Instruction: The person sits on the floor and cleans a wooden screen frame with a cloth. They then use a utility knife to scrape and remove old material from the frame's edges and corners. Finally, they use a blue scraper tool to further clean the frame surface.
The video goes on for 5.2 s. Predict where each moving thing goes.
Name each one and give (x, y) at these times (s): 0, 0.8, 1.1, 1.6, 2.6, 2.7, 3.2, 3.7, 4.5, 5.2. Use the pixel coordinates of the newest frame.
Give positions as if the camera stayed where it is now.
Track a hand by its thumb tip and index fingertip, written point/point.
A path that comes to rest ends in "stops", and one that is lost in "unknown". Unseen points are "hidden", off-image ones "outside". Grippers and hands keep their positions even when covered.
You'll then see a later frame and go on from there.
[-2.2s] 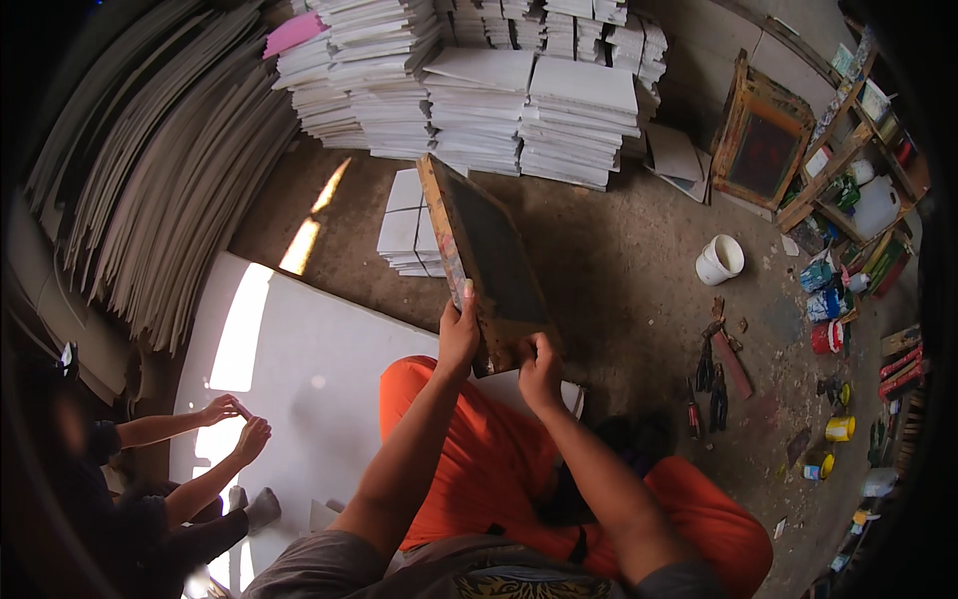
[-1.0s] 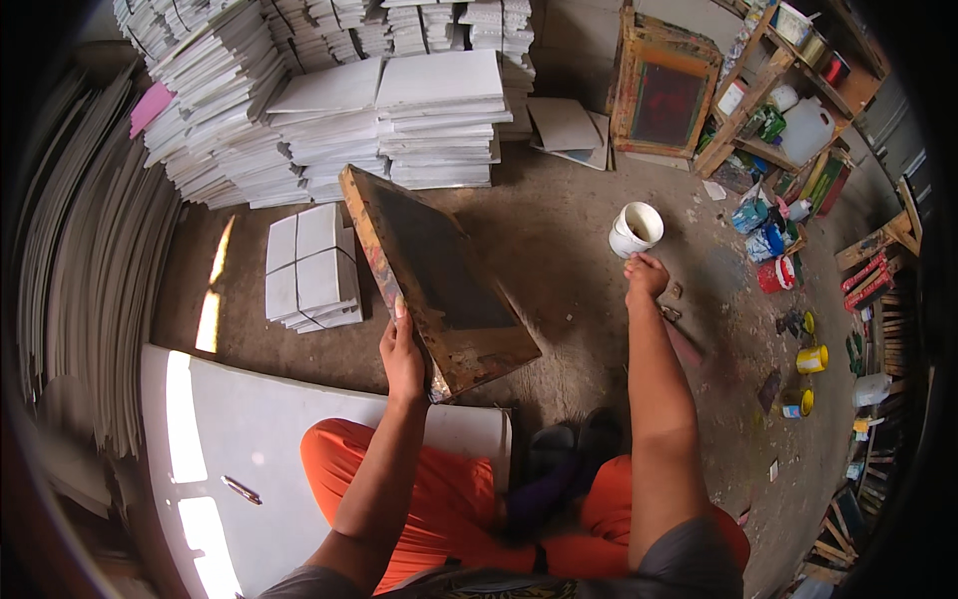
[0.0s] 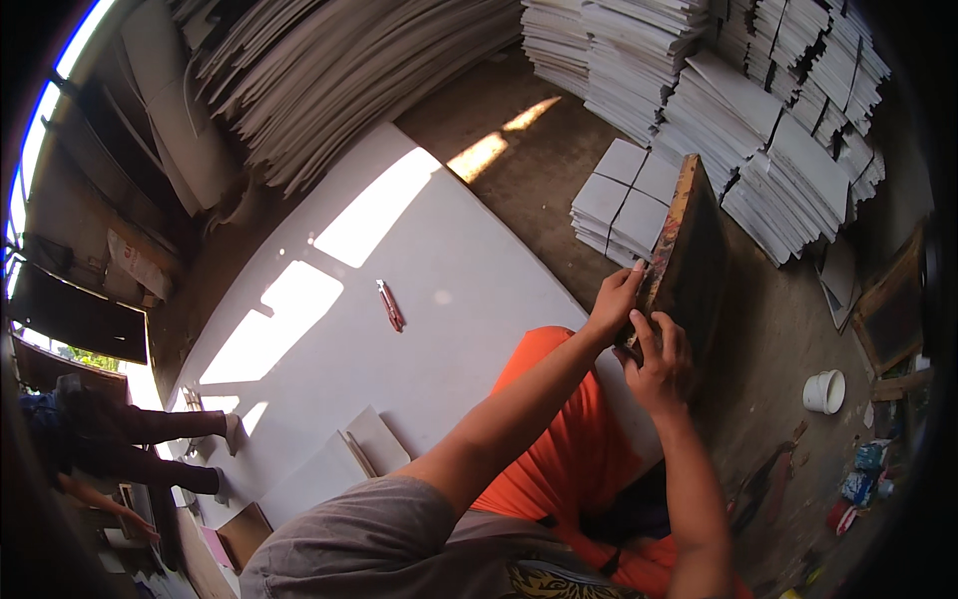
paint-stained wooden screen frame: (681, 262) (666, 266) (663, 264) (666, 266) (666, 266) (666, 266) (665, 264) (668, 278) (712, 271) (736, 306)
red utility knife: (391, 305) (391, 305) (391, 305) (399, 304) (565, 255) (563, 262) (615, 261) (674, 295) (739, 342) (772, 363)
left hand: (639, 266)/(645, 284) (498, 292)/(496, 296) (416, 321)/(404, 330) (417, 314)/(413, 325) (536, 291)/(532, 293) (539, 281)/(545, 287) (569, 267)/(567, 276) (599, 274)/(601, 286) (652, 262)/(663, 283) (666, 279)/(682, 295)
right hand: (612, 353)/(639, 319) (584, 315)/(591, 290) (580, 309)/(588, 287) (513, 302)/(524, 287) (561, 273)/(563, 252) (563, 282)/(562, 259) (614, 274)/(609, 264) (672, 298)/(664, 285) (733, 353)/(730, 309) (754, 367)/(749, 355)

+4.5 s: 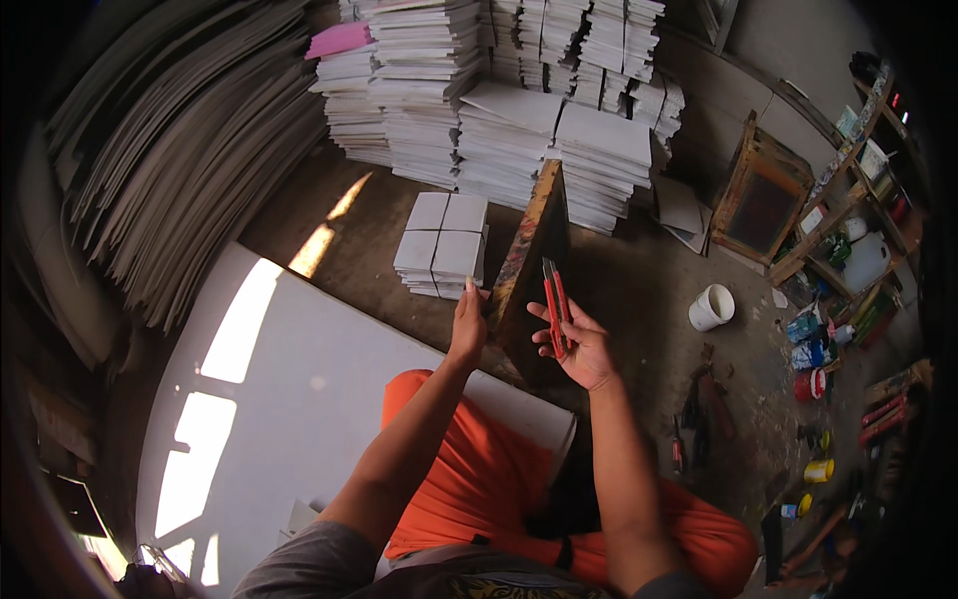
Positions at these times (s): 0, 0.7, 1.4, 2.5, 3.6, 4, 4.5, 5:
paint-stained wooden screen frame: (533, 267) (574, 285) (599, 301) (589, 300) (588, 292) stops
red utility knife: (557, 308) (609, 311) (593, 366) (647, 409) (623, 371) stops
left hand: (468, 282)/(489, 296) (491, 292)/(515, 299) (530, 311)/(562, 315) (538, 301)/(547, 309) (542, 307)/(567, 309) (539, 306)/(567, 310) (548, 311)/(571, 312) (550, 315)/(570, 315)
right hand: (565, 321)/(551, 288) (603, 324)/(595, 317) (588, 387)/(593, 360) (639, 415)/(643, 413) (610, 400)/(614, 367) (606, 400)/(604, 371) (612, 399)/(602, 380) (613, 398)/(605, 379)

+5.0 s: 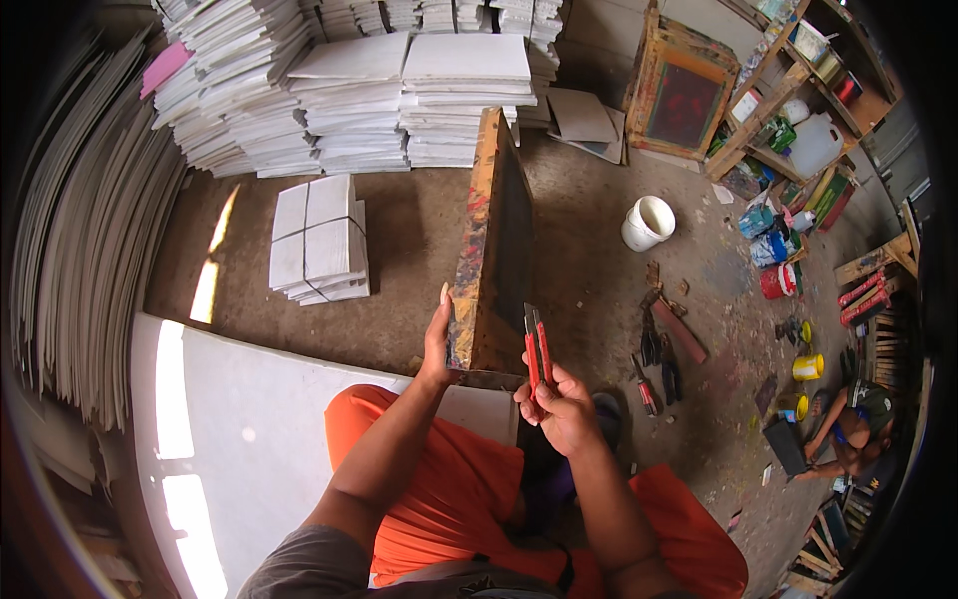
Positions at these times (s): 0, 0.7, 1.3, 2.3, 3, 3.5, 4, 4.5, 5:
paint-stained wooden screen frame: (491, 247) (503, 248) (511, 245) (532, 246) stops
red utility knife: (537, 356) (584, 356) (584, 346) (541, 372) stops
left hand: (442, 295)/(469, 285) (461, 301)/(476, 290) (470, 298)/(489, 287) (509, 344)/(519, 310) (514, 340)/(527, 310) stops
right hand: (540, 383)/(526, 359) (588, 362)/(576, 370) (584, 363)/(571, 351) (553, 414)/(552, 374) (555, 416)/(556, 375) stops

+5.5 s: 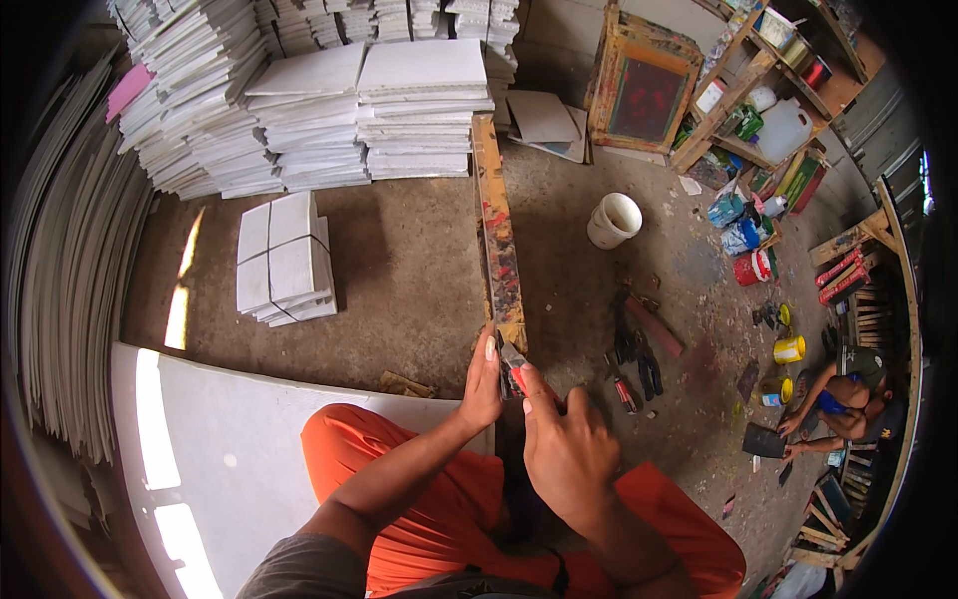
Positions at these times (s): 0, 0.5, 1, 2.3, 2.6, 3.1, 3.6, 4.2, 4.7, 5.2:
red utility knife: (516, 374) (519, 382) (517, 373) (551, 378) (564, 362) (572, 350) (544, 387) (543, 389) (540, 383) (559, 364)
right hand: (533, 414)/(532, 375) (534, 423)/(533, 381) (532, 413)/(532, 370) (564, 394)/(542, 372) (581, 381)/(553, 359) (582, 378)/(560, 381) (557, 424)/(562, 388) (554, 430)/(560, 393) (554, 420)/(559, 384) (568, 406)/(581, 368)

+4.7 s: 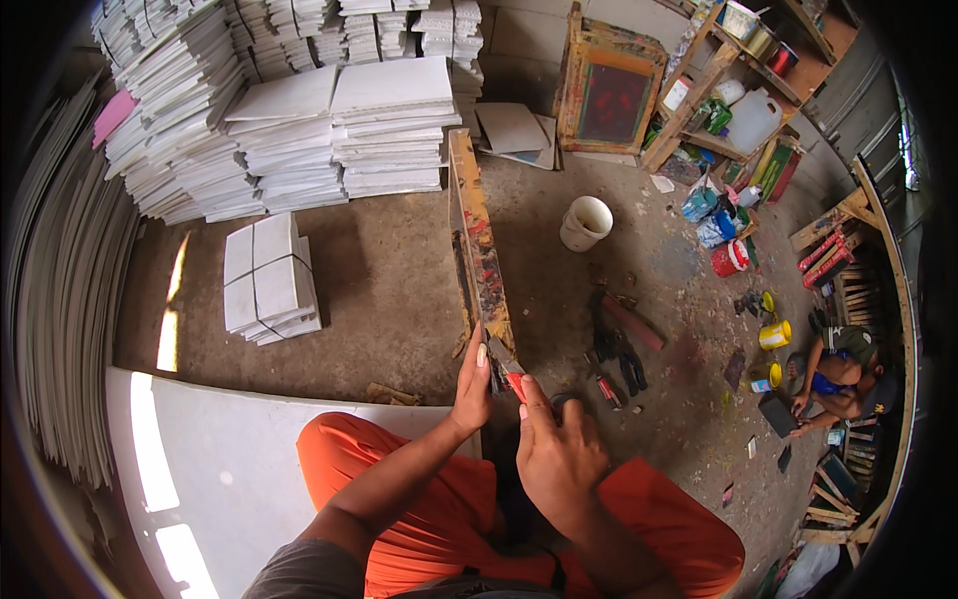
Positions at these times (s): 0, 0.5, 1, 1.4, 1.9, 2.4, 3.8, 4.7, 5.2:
red utility knife: (513, 380) (530, 361) (519, 387) (516, 384) (515, 379) (516, 387) (547, 350) (497, 315) (540, 310)
left hand: (479, 356)/(480, 322) (478, 354)/(480, 320) (476, 355)/(477, 321) (478, 354)/(482, 320) (480, 358)/(479, 322) (484, 357)/(481, 322) (500, 359)/(489, 318) (507, 361)/(497, 319) (511, 362)/(497, 316)
right hand: (529, 416)/(531, 380) (542, 401)/(552, 363) (531, 416)/(533, 375) (529, 416)/(527, 380) (532, 411)/(529, 377) (531, 413)/(530, 377) (545, 375)/(564, 342) (515, 334)/(527, 333) (526, 330)/(539, 332)

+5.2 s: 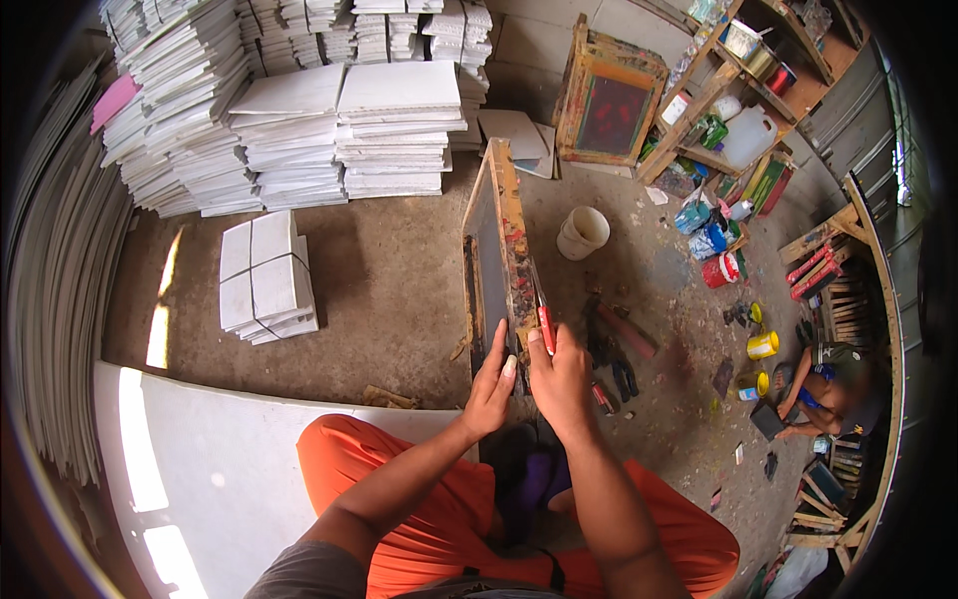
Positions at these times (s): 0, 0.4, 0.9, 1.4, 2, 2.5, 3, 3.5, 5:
paint-stained wooden screen frame: (498, 267) (499, 267) (493, 264) (457, 267) (458, 267) (461, 273) stops
red utility knife: (543, 317) (520, 322) (540, 314) (512, 345) (530, 331) (572, 326) (540, 410) (527, 398) (532, 396)
left hand: (513, 367)/(500, 322) (504, 350)/(499, 316) (515, 294)/(514, 309) (485, 311)/(487, 321) (487, 311)/(489, 324) (485, 311)/(490, 315) (482, 312)/(485, 321) stops
right hand: (530, 336)/(542, 339) (526, 337)/(540, 336) (530, 333)/(537, 335) (504, 353)/(519, 346) (521, 341)/(529, 345) (541, 335)/(542, 337) (547, 428)/(544, 392) (541, 435)/(533, 397) (547, 427)/(540, 392)

